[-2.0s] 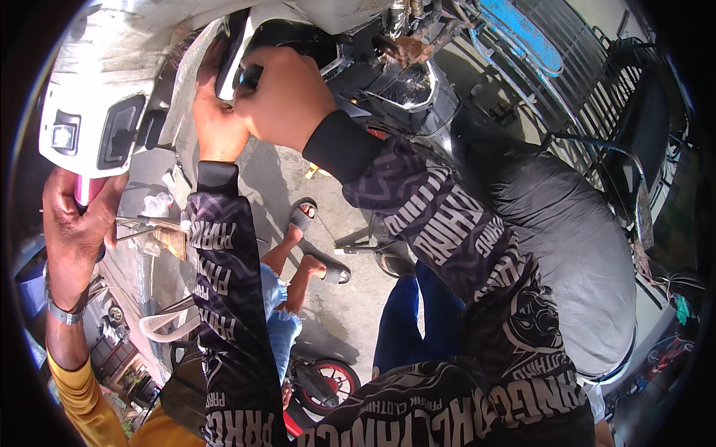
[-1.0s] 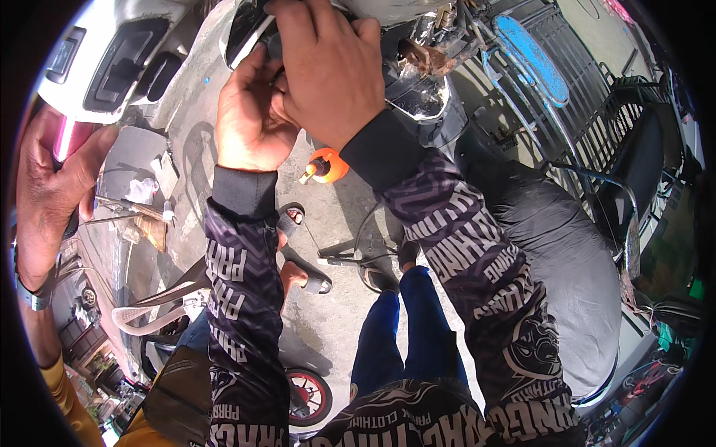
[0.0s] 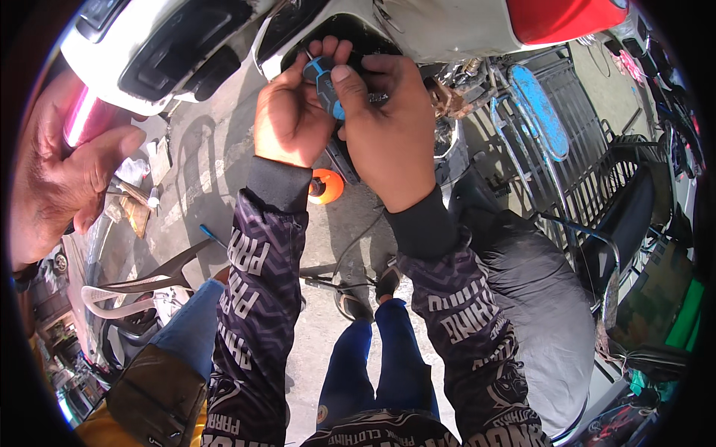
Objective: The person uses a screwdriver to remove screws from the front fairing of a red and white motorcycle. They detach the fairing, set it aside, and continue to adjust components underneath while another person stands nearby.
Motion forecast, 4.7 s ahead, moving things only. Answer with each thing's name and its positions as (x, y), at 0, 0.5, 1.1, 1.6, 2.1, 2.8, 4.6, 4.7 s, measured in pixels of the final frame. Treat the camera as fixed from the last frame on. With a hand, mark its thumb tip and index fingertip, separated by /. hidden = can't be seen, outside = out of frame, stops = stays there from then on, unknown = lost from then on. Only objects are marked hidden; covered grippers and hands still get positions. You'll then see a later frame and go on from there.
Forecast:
blue and grey screwdriver: (324, 85) (322, 79) (329, 75) (308, 80) (328, 72) (322, 75) (343, 71) (344, 72)
left hand: (295, 56)/(317, 47) (292, 55)/(312, 51) (288, 53)/(310, 50) (288, 48)/(318, 57) (281, 51)/(306, 43) (282, 52)/(303, 51) (286, 48)/(313, 41) (290, 47)/(317, 39)
right hand: (332, 78)/(352, 71) (338, 83)/(349, 75) (334, 84)/(342, 79) (320, 76)/(319, 81) (316, 99)/(334, 74) (325, 113)/(333, 97) (345, 93)/(355, 96) (351, 92)/(355, 96)

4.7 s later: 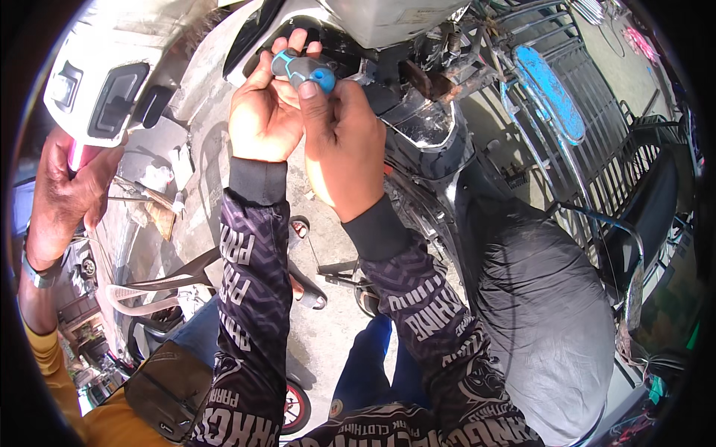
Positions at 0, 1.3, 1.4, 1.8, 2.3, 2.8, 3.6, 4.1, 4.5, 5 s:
blue and grey screwdriver: (302, 72) (317, 85) (326, 90) (419, 204) (453, 226) (397, 170) (310, 147) (302, 137) (301, 133) (317, 145)
small metal screw: hidden hidden hidden hidden (319, 185) (308, 140) hidden hidden hidden hidden
left hand: (260, 56)/(281, 45) (264, 58)/(270, 55) (265, 57)/(270, 54) (261, 62)/(266, 52) (307, 178)/(317, 159) (282, 122)/(296, 113) (249, 134)/(265, 84) (272, 120)/(288, 76) (276, 122)/(281, 82) (260, 113)/(270, 109)
right hand: (305, 89)/(323, 92) (344, 115)/(319, 101) (350, 123)/(331, 109) (423, 229)/(432, 223) (450, 252)/(468, 227) (386, 186)/(387, 171) (303, 160)/(309, 160) (299, 147)/(307, 154) (306, 147)/(316, 121) (308, 156)/(319, 133)

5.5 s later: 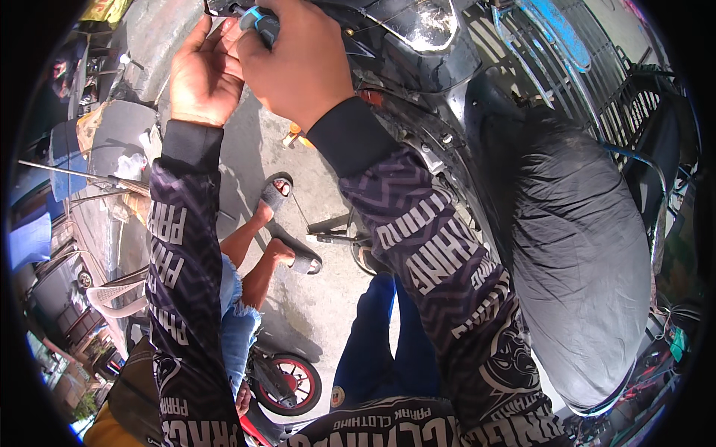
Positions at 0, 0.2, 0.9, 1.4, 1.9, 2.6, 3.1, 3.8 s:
blue and grey screwdriver: (261, 22) (249, 27) (266, 34) (262, 24) (309, 166) (342, 254) (318, 331) (345, 345)
left hand: (204, 24)/(236, 19) (204, 24)/(232, 21) (209, 30)/(233, 27) (209, 37)/(233, 22) (215, 36)/(238, 27) (349, 218)/(359, 221) (324, 303)/(330, 307) (347, 314)/(353, 313)
right hand: (251, 32)/(268, 8) (254, 34)/outside (277, 40)/(265, 3) (268, 33)/outside (284, 6)/outside (435, 287)/(447, 259) (431, 306)/(431, 298) outside

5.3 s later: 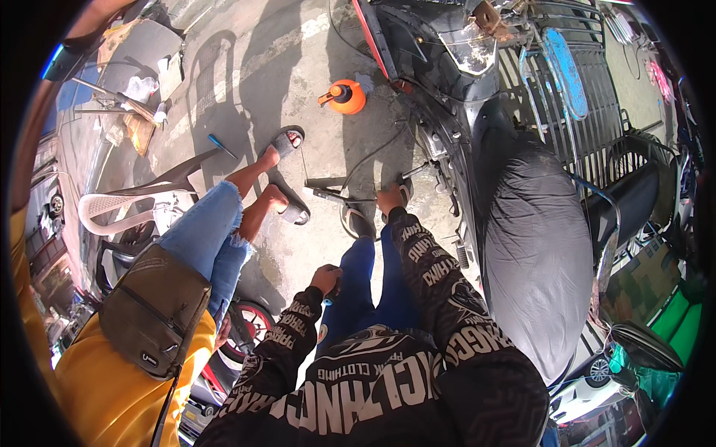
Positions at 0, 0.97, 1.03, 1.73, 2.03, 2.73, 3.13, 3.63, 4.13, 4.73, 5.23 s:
blue and grey screwdriver: (332, 292) (329, 321) (331, 324) hidden hidden (343, 351) (412, 257) (470, 156) (468, 149) (464, 153) (461, 150)
left hand: (340, 272)/(342, 274) (332, 328)/(327, 320) (329, 329)/(326, 322) (316, 335)/(315, 332) (295, 330)/(295, 326) (349, 345)/(355, 334) (377, 232)/(374, 219) (374, 3)/outside (368, 2)/outside outside outside
right hand: (377, 190)/(387, 185) (447, 310)/(446, 303) (454, 313)/(453, 306) (441, 327)/(437, 326) (436, 319)/(434, 318) (341, 362)/(341, 341) (421, 258)/(412, 251) (473, 154)/(463, 155) (472, 151)/(460, 152) (464, 158)/(458, 147) (461, 162)/(460, 142)

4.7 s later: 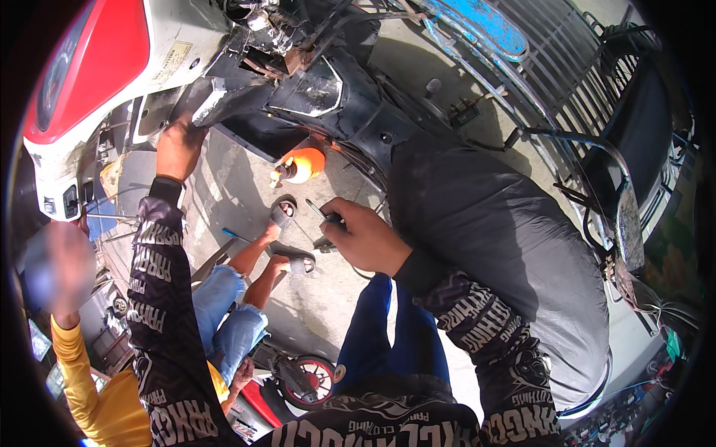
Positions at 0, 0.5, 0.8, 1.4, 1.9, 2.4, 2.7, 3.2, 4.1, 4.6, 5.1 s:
blue and grey screwdriver: (331, 219) (321, 220) (309, 228) (296, 231) (312, 241) (371, 242) (365, 232) (536, 307) (465, 330) (419, 355) hidden
left hand: (202, 130)/(194, 117) (196, 131)/(186, 119) (202, 131)/(180, 120) (197, 133)/(170, 125) (210, 126)/(183, 104) (368, 287)/(362, 273) (368, 324)/(364, 309) (346, 336)/(340, 328) (342, 374)/(341, 370) (320, 383)/(322, 377) (295, 378)/(299, 377)
right hand: (327, 226)/(326, 214) (322, 234)/(319, 212) (305, 235)/(308, 225) (293, 251)/(299, 212) (324, 257)/(319, 229) (380, 245)/(364, 234) (372, 241)/(364, 227) (534, 307)/(556, 285) (453, 336)/(469, 327) (414, 362)/(422, 350) (351, 369)/(358, 363)

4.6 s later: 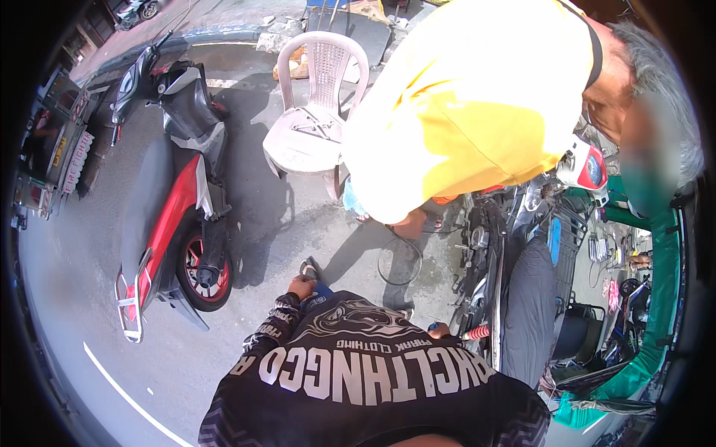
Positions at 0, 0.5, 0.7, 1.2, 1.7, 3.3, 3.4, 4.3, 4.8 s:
blue and grey screwdriver: (434, 327) hidden hidden hidden hidden (542, 98) (545, 99) (575, 112) (582, 122)
left hand: (315, 281)/(311, 280) (267, 252)/(267, 255) (284, 235)/(284, 238) (331, 151)/(331, 157) (431, 70)/(425, 73) (534, 55)/(532, 55) (535, 60)/(534, 60) (562, 80)/(559, 81) (583, 99)/(579, 100)
right hand: (427, 330)/(433, 328) (384, 296)/(383, 299) (379, 280)/(382, 279) (427, 172)/(427, 177) (426, 173)/(426, 180) (541, 93)/(539, 98) (544, 95)/(543, 100) (572, 107)/(573, 114) (581, 118)/(580, 121)

